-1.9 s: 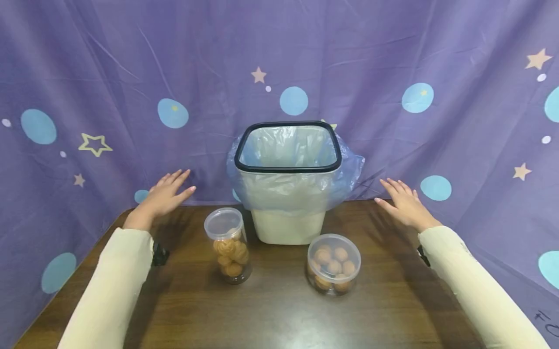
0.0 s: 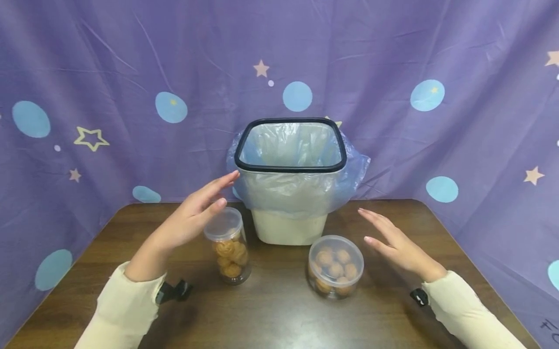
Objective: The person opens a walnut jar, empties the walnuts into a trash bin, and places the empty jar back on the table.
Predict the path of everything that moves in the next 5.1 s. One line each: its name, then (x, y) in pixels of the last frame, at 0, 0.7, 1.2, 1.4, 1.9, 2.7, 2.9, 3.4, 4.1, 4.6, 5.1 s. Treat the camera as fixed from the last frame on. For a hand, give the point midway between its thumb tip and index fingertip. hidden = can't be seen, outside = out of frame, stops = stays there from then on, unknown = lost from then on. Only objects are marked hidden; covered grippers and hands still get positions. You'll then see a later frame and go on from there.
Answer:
left hand: (226, 187) (264, 225) (279, 238) (282, 240) (292, 250) (300, 252) (305, 252) (308, 250) (311, 253) stops
right hand: (357, 225) (356, 233) (354, 241) (353, 245) (354, 249) (355, 250) (353, 254) (349, 260) (345, 264) (343, 265) (340, 265)

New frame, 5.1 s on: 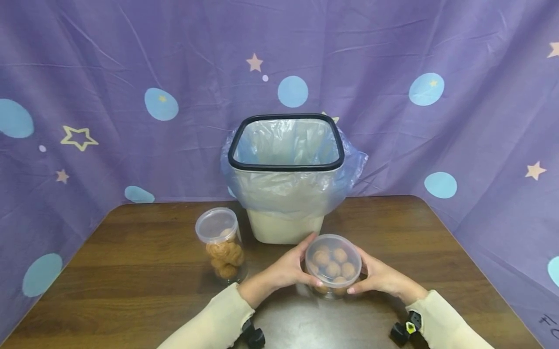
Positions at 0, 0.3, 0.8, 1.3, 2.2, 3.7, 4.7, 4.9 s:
wide clear lidded jar of walnuts: (333, 266) (332, 267) (328, 268) (325, 267) (320, 264) (304, 265) stops
left hand: (311, 257) (312, 258) (306, 259) (302, 259) (295, 258) (282, 256) stops
right hand: (339, 265) (339, 267) (335, 265) (332, 262) (329, 258) (310, 260) stops

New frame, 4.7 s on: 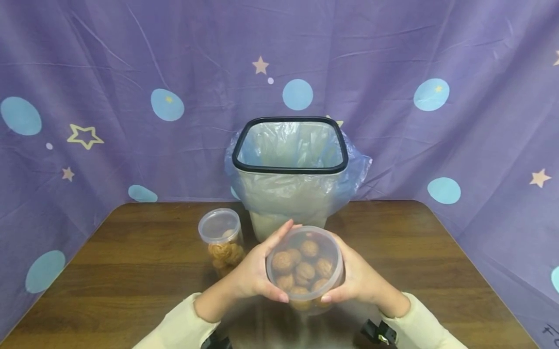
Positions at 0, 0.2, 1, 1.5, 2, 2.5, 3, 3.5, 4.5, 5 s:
wide clear lidded jar of walnuts: (305, 269) (305, 268) (308, 268) (308, 269) (309, 270) (309, 270) (310, 266) (315, 259) (309, 290) (311, 286)
left hand: (282, 258) (282, 258) (285, 258) (285, 260) (285, 261) (285, 262) (287, 259) (281, 251) (277, 270) (281, 266)
right hand: (310, 263) (311, 263) (313, 264) (314, 265) (315, 266) (316, 267) (314, 264) (320, 256) (316, 276) (318, 273)

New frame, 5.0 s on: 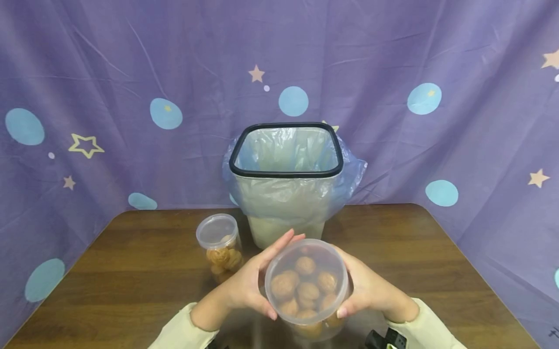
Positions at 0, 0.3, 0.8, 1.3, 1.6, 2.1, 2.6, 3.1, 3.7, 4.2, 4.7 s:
wide clear lidded jar of walnuts: (307, 288) (309, 279) (307, 269) (306, 266) (307, 266) (307, 266) (307, 259) (305, 255) (310, 256) (303, 278) (304, 280)
left hand: (277, 269) (281, 264) (279, 254) (280, 255) (280, 256) (281, 252) (281, 250) (281, 250) (273, 255) (272, 256) (275, 260)
right hand: (314, 275) (313, 267) (312, 262) (312, 260) (313, 261) (312, 261) (311, 255) (306, 252) (315, 253) (311, 269) (310, 271)

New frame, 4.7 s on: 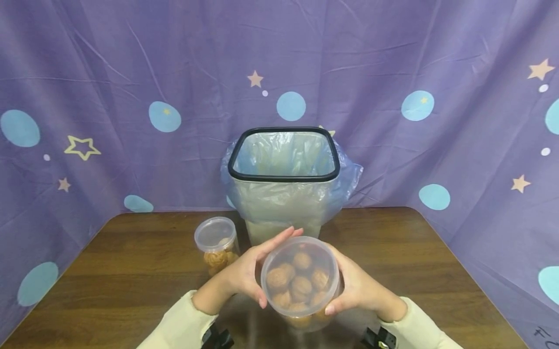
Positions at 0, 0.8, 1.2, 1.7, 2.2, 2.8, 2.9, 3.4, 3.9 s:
wide clear lidded jar of walnuts: (301, 282) (302, 277) (305, 267) (306, 263) (305, 258) (306, 270) (305, 276) (301, 297) (304, 301)
left hand: (273, 262) (275, 259) (279, 253) (281, 250) (281, 251) (273, 259) (273, 259) (279, 277) (277, 288)
right hand: (308, 272) (308, 269) (311, 262) (312, 258) (308, 255) (311, 266) (310, 272) (308, 287) (311, 289)

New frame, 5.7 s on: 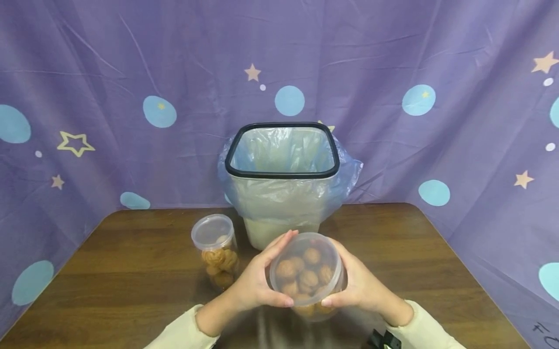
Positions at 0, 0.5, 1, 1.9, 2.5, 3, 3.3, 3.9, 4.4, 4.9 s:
wide clear lidded jar of walnuts: (307, 275) (304, 269) (303, 267) (306, 268) (301, 285) (303, 287) (302, 284) (303, 271) (303, 265) (303, 260)
left hand: (286, 265) (287, 261) (284, 259) (274, 260) (272, 265) (274, 269) (275, 266) (276, 257) (277, 252) (279, 249)
right hand: (313, 267) (309, 264) (305, 262) (312, 262) (308, 271) (310, 273) (309, 272) (309, 263) (308, 258) (305, 254)

